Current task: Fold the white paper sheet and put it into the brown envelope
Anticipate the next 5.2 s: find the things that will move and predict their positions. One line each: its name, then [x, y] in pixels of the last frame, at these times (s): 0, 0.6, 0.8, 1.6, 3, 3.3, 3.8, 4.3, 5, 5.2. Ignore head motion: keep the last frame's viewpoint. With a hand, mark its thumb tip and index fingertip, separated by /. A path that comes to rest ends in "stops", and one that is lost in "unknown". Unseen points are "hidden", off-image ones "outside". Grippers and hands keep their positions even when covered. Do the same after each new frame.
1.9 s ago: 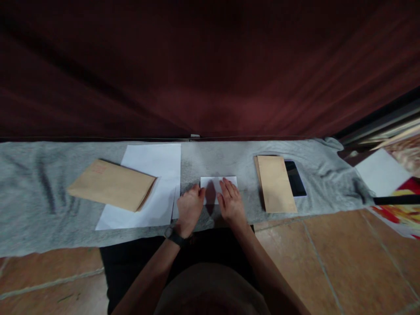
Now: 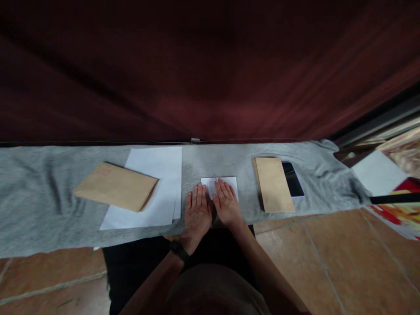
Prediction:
left hand: [207, 203]/[204, 188] [224, 198]/[221, 182] [223, 199]/[217, 182] [215, 197]/[209, 182] [208, 200]/[203, 185] [208, 207]/[207, 191] [214, 219]/[217, 201] [216, 204]/[215, 188] [219, 198]/[221, 183] [219, 201]/[221, 186]
right hand: [216, 197]/[216, 183] [218, 200]/[216, 185] [218, 198]/[216, 184] [231, 194]/[234, 181] [229, 205]/[233, 189] [230, 205]/[234, 189] [218, 216]/[218, 199] [221, 215]/[222, 198] [224, 203]/[223, 189] [223, 196]/[223, 182]

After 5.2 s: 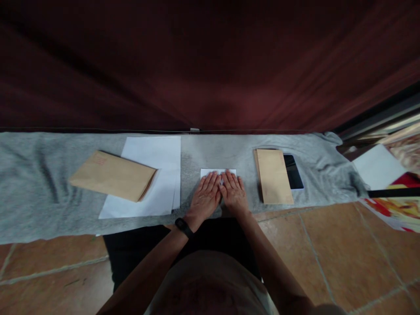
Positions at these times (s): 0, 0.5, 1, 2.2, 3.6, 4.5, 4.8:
left hand: [218, 192]/[220, 178] [210, 199]/[208, 185] [207, 200]/[216, 190] [205, 187]/[202, 183] [222, 194]/[220, 179] [216, 190]/[212, 175] [215, 190]/[214, 175]
right hand: [222, 188]/[222, 174] [231, 188]/[235, 174] [234, 188]/[234, 176] [231, 185]/[229, 181] [217, 195]/[215, 180] [232, 188]/[236, 174] [219, 200]/[219, 186]

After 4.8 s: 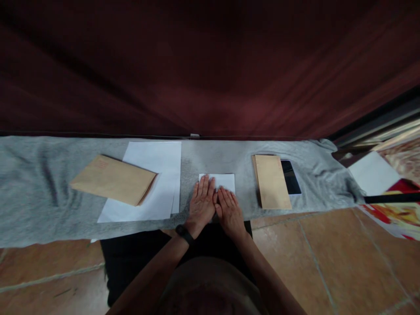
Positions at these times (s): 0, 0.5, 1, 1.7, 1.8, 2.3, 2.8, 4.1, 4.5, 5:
left hand: [215, 195]/[213, 180] [207, 197]/[203, 182] [221, 207]/[221, 190] [217, 196]/[221, 181] [217, 195]/[220, 181] [213, 192]/[210, 177] [221, 203]/[221, 187] [212, 207]/[208, 188] [219, 215]/[223, 199] [228, 199]/[230, 185]
right hand: [218, 205]/[219, 191] [222, 210]/[227, 193] [226, 209]/[226, 194] [219, 191]/[220, 179] [220, 191]/[222, 178] [224, 192]/[230, 177] [229, 193]/[232, 179] [222, 209]/[225, 193] stops

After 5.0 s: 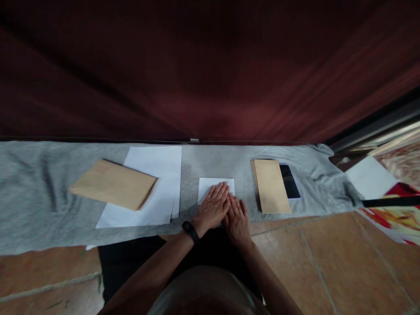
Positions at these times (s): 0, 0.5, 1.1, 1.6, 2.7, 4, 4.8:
left hand: [227, 203]/[229, 190] [219, 198]/[220, 183] [213, 197]/[209, 182] [220, 202]/[219, 186] [216, 200]/[218, 186] [217, 205]/[220, 190] [228, 212]/[235, 200]
right hand: [224, 214]/[225, 198] [225, 207]/[225, 193] [226, 196]/[229, 182] [226, 196]/[228, 182] [222, 198]/[223, 184] [225, 212]/[224, 197] [233, 221]/[232, 205]

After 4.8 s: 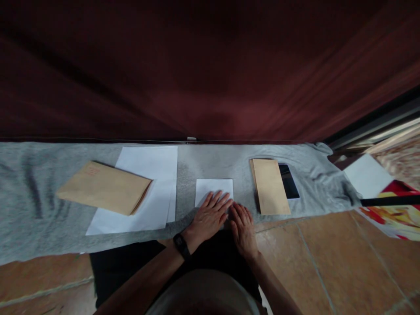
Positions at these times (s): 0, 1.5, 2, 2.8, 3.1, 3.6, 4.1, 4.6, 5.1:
left hand: [226, 214]/[234, 202] [220, 221]/[222, 203] [210, 208]/[205, 189] [221, 204]/[220, 189] [222, 213]/[222, 195] [212, 216]/[209, 197] [212, 214]/[208, 196] stops
right hand: [232, 223]/[231, 207] [230, 216]/[228, 201] [226, 199]/[225, 186] [224, 196]/[226, 183] [224, 196]/[226, 183] [230, 191]/[233, 182] [232, 187]/[232, 185] [232, 189]/[235, 180] [232, 190]/[233, 180]

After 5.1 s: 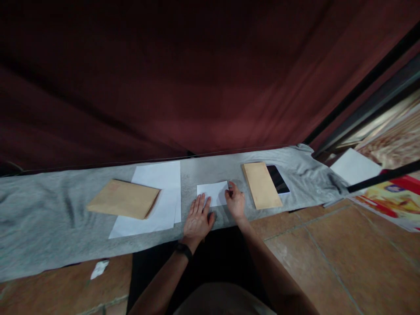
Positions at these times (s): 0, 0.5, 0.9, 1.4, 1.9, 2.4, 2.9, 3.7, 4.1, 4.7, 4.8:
folded white paper sheet: [213, 194] [213, 194] [212, 194] [213, 195] [213, 196] [211, 196] [213, 195] [214, 196] [213, 195] [218, 181] [223, 181]
left hand: [212, 214]/[210, 198] [211, 214]/[210, 198] [212, 214]/[210, 198] [219, 202]/[219, 190] [212, 200]/[210, 188] [212, 201]/[208, 188] [216, 204]/[211, 190] [217, 204]/[211, 190] [216, 204]/[210, 190] [219, 191]/[221, 184] [218, 190]/[221, 188]
right hand: [228, 191]/[229, 183] [229, 191]/[229, 183] [229, 191]/[229, 183] [229, 192]/[230, 183] [217, 197]/[218, 186] [220, 197]/[223, 184] [224, 197]/[226, 184] [224, 201]/[224, 190] [230, 195]/[230, 193] [223, 195]/[220, 191] [217, 200]/[213, 194]

